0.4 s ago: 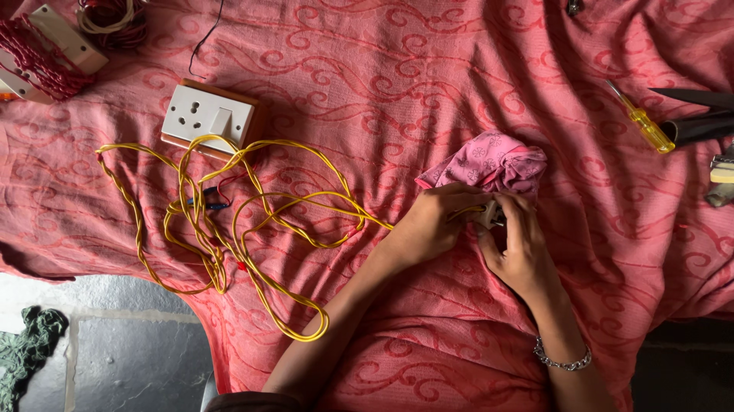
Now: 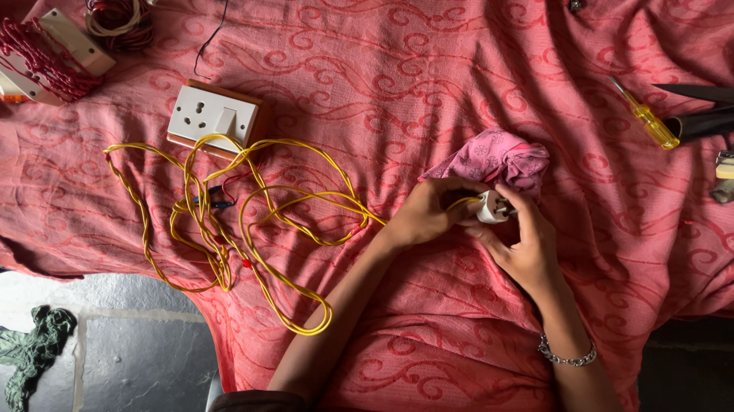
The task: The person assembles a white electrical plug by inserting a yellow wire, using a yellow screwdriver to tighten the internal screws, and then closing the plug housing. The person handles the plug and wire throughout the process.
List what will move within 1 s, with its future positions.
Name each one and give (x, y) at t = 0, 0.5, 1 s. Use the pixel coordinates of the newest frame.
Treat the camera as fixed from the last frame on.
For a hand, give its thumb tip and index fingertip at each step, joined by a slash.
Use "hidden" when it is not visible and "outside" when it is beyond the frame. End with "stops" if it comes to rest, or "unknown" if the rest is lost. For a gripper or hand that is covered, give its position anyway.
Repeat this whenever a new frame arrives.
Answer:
left hand: (478, 207)/(488, 190) (468, 222)/(490, 196) (469, 223)/(488, 203)
right hand: (478, 224)/(498, 187) (484, 219)/(504, 188) (493, 223)/(522, 196)

